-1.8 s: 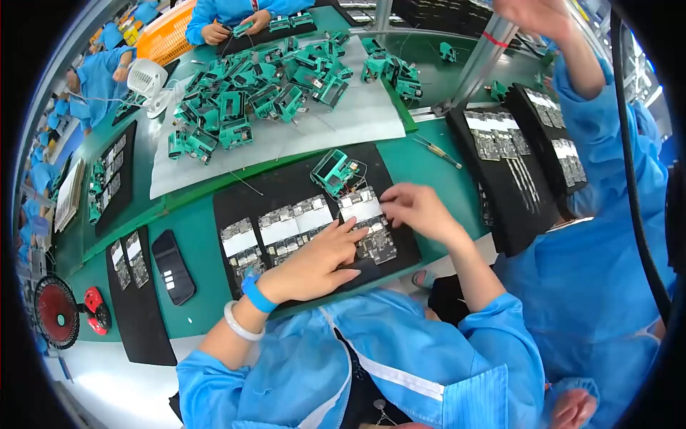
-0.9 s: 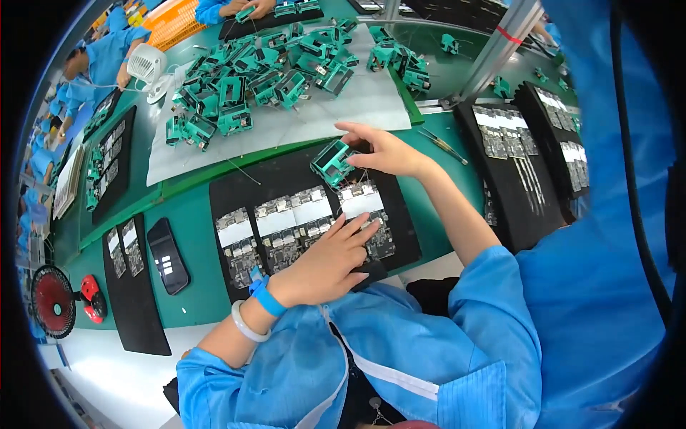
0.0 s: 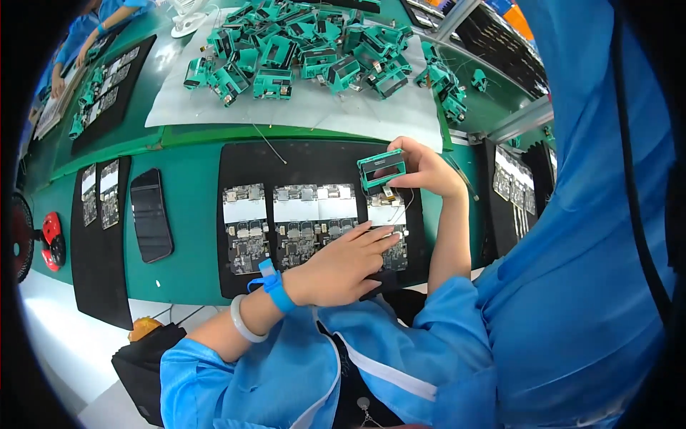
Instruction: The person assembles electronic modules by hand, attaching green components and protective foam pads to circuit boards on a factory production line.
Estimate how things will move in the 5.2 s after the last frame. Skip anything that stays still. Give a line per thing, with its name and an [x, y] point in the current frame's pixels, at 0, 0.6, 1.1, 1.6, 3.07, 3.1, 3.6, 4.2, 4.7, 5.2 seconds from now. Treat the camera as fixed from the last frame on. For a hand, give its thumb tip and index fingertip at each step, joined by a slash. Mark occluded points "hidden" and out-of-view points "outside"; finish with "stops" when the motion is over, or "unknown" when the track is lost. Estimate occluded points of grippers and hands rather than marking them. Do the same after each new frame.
green plastic housing with wire: [382, 169] [395, 173] [394, 161] [393, 162] [400, 144] [399, 144] [389, 149] [383, 148] [383, 149] [398, 157]
circuit board with white label: [388, 227] [390, 226] [390, 223] [391, 224] [383, 207] [382, 207] [381, 212] stops
left hand: [374, 286]/[365, 277] [377, 287]/[370, 277] [377, 281]/[366, 270] [374, 281]/[361, 269] [380, 185]/[366, 180] [380, 185]/[366, 182] [374, 184]/[359, 182] [378, 182]/[361, 184] [375, 184]/[359, 186] [376, 192]/[360, 184]
right hand: [389, 184]/[386, 158] [400, 189]/[399, 157] [398, 177]/[393, 154] [398, 176]/[393, 158] [406, 150]/[395, 139] [406, 150]/[394, 139] [395, 177]/[390, 170] [390, 167]/[393, 164] [404, 139]/[397, 131] [396, 172]/[406, 153]

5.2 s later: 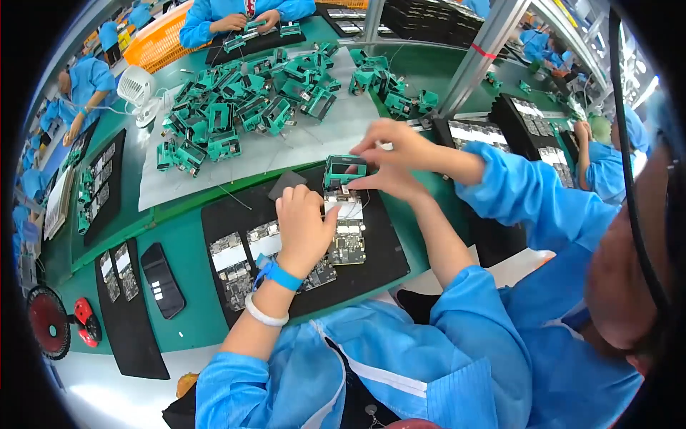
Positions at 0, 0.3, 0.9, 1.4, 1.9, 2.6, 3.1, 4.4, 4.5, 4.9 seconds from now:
left hand: [337, 209]/[320, 206] [350, 242]/[337, 211] [350, 243]/[339, 215] [351, 245]/[338, 216] [352, 243]/[339, 216] [351, 247]/[338, 217] stops
right hand: [349, 184]/[354, 163] [346, 183]/[338, 157] [354, 176]/[350, 170] [356, 193]/[357, 187] [351, 180]/[349, 150] [346, 182]/[347, 151] [348, 183]/[349, 154] [342, 184]/[346, 157] [344, 185]/[347, 158] [346, 187]/[348, 166]

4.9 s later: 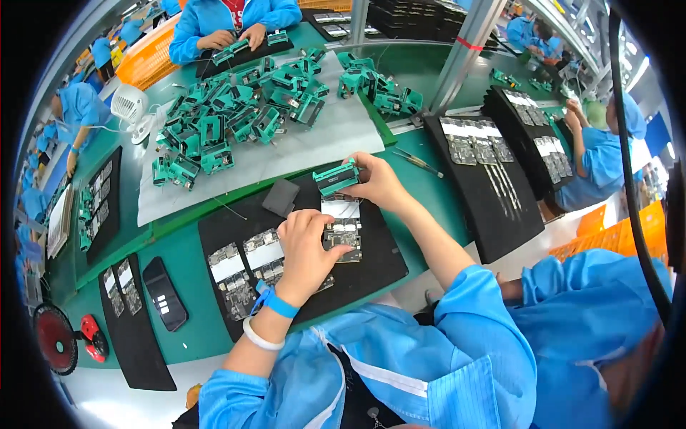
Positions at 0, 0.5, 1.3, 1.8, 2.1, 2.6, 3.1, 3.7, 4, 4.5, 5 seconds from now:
dark square foam pad: [280, 197] [280, 197] [283, 194] [363, 216] [365, 210] [357, 210] stops
left hand: [345, 250]/[331, 222] [347, 249]/[332, 222] [285, 200]/[269, 185] [354, 229]/[359, 217] [355, 224]/[357, 213] [348, 222]/[346, 214] [348, 221]/[346, 215] [352, 220]/[348, 215] [348, 223]/[346, 215] stops

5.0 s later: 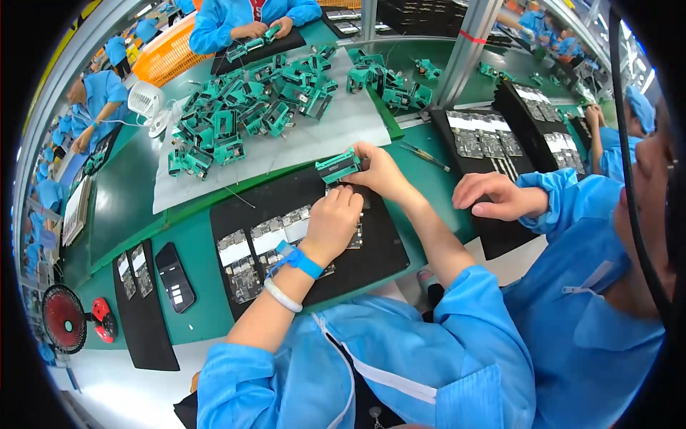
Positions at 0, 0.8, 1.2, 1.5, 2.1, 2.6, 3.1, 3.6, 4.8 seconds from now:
green plastic housing with wire: [338, 166] [343, 149] [353, 151] [353, 155] [362, 133] [600, 192] stops
circuit board with white label: [347, 218] [347, 207] [361, 211] [361, 209] [371, 204] [467, 148] hidden hidden hidden
dark square foam pad: [362, 199] [260, 197] stops
left hand: [352, 210]/[352, 204] [323, 194]/[313, 170] [342, 184]/[344, 178] [340, 184]/[343, 179] [335, 210]/[327, 179] [237, 254]/[228, 234] [239, 259]/[225, 237] [239, 258]/[222, 235] [231, 252]/[224, 234]
right hand: [347, 177]/[346, 160] [351, 165]/[348, 151] [364, 155]/[352, 161] [363, 157]/[352, 162] [402, 144]/[380, 143] [459, 129]/[426, 112] [332, 193]/[331, 187] [336, 193]/[336, 190] [340, 187]/[339, 186]

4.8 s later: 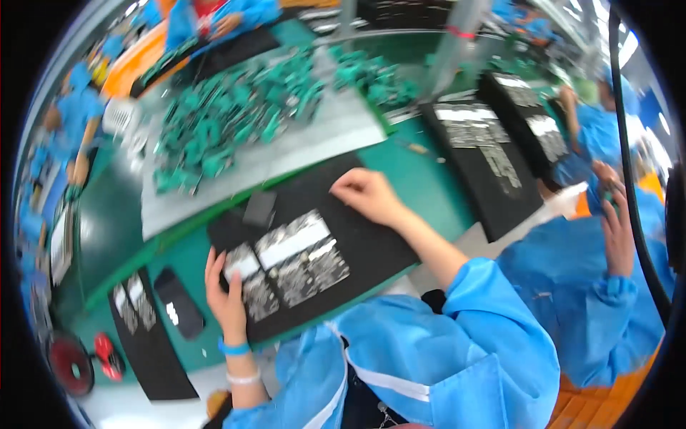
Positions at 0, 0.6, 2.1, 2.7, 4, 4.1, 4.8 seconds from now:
circuit board with white label: [319, 249] [313, 255] [349, 233] [351, 230] stops
circuit board with white label: [286, 267] [283, 266] [302, 254] [302, 253] [310, 247] stops
left hand: [235, 272]/[224, 254] [318, 303]/[296, 257] [366, 276]/[350, 237] [366, 272]/[342, 233] [338, 286]/[311, 253] [337, 285]/[312, 251] [336, 289]/[305, 251]
right hand: [336, 191]/[336, 191] [335, 280]/[290, 216] [386, 186]/[385, 178] [359, 236]/[346, 217] [321, 258]/[311, 233] [324, 258]/[313, 231] [322, 258]/[308, 234]

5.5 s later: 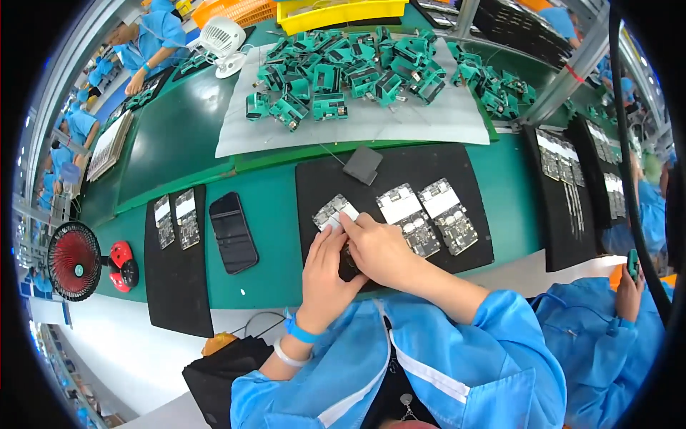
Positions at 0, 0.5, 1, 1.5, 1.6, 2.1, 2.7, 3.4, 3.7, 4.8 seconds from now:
circuit board with white label: [408, 221] [408, 221] [408, 221] [408, 221] [408, 221] [409, 225] [396, 227] stops
metal tweezers: hidden hidden hidden [496, 150] [497, 156] [499, 193] stops
green plastic housing: hidden hidden hidden hidden hidden hidden [506, 88] [485, 76] [494, 71] [418, 49]
left hand: [365, 270]/[346, 235] [363, 269]/[341, 240] [364, 268]/[344, 241] [142, 287]/[147, 277] [143, 290]/[149, 277] [411, 272]/[412, 222] [369, 279]/[392, 251] [346, 266]/[332, 232] [349, 260]/[337, 230] [344, 266]/[335, 237]
right hand: [351, 243]/[345, 214] [351, 243]/[340, 216] [353, 246]/[341, 220] [503, 162]/[504, 156] [509, 175]/[511, 168] [543, 167]/[544, 157] [478, 110]/[480, 70] [474, 89]/[476, 67] [492, 77]/[497, 61] [418, 62]/[427, 49]

